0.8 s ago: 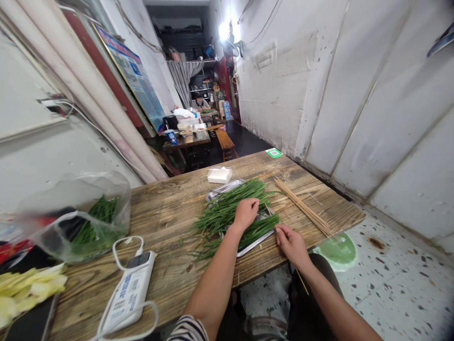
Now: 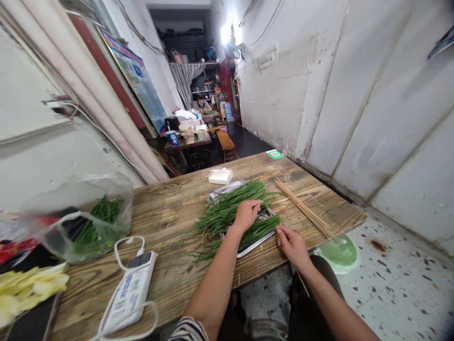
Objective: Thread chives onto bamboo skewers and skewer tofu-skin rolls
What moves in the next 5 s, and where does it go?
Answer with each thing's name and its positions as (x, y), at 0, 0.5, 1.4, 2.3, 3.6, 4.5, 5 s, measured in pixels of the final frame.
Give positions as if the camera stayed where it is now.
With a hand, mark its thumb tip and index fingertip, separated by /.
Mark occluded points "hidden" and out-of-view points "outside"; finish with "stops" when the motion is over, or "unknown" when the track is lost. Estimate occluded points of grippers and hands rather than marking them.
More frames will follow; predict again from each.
left hand: (258, 205)/(264, 203) (259, 207)/(265, 205) (263, 208)/(265, 214) (262, 208)/(266, 211) (260, 205)/(265, 204) (263, 211)/(268, 209) (259, 208)/(259, 207)

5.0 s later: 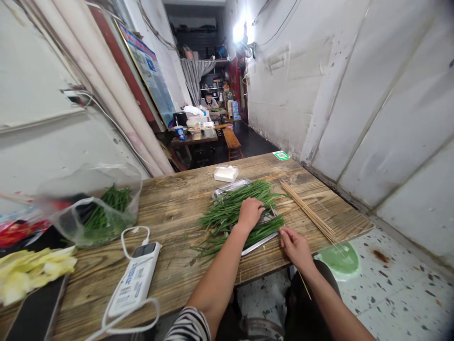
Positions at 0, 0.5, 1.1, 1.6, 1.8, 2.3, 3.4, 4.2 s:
left hand: (263, 208)/(264, 207) (261, 206)/(265, 205) (267, 204)/(270, 205) (267, 203)/(266, 203) (265, 202)/(268, 201) (266, 205)/(270, 208) (273, 215)/(277, 215) (260, 207)/(260, 208)

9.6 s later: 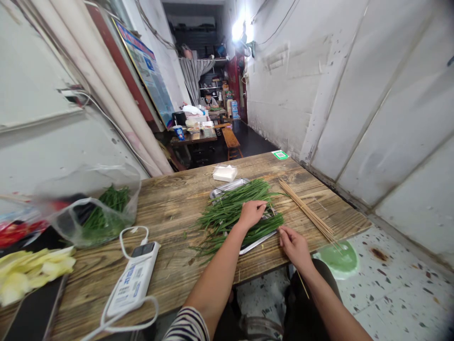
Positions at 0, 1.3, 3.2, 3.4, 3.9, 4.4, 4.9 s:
left hand: (265, 206)/(269, 204) (269, 216)/(274, 216) (266, 215)/(266, 211) (260, 197)/(263, 196) (263, 203)/(268, 200) (269, 204)/(272, 205) (246, 186)/(249, 186)

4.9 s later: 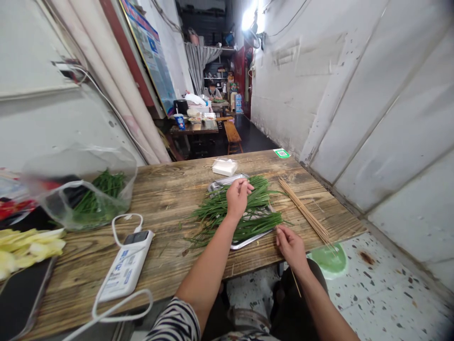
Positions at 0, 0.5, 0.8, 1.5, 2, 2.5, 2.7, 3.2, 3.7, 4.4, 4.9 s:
left hand: (247, 182)/(249, 182) (228, 177)/(227, 173) (257, 190)/(259, 191) (264, 199)/(267, 202) (265, 200)/(267, 203) (266, 199)/(268, 199) (268, 202)/(267, 201) (264, 200)/(267, 203) stops

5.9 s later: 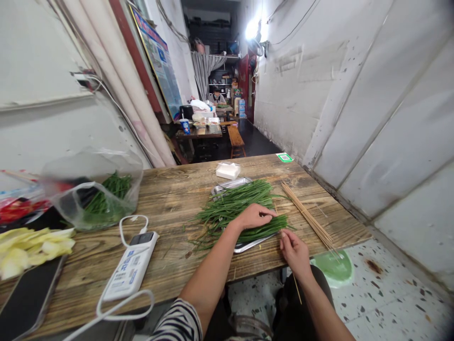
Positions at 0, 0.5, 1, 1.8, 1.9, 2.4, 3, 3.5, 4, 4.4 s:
left hand: (269, 216)/(277, 215) (264, 215)/(267, 216) (264, 209)/(266, 213) (266, 208)/(268, 204) (265, 208)/(268, 204) (268, 204)/(271, 205) stops

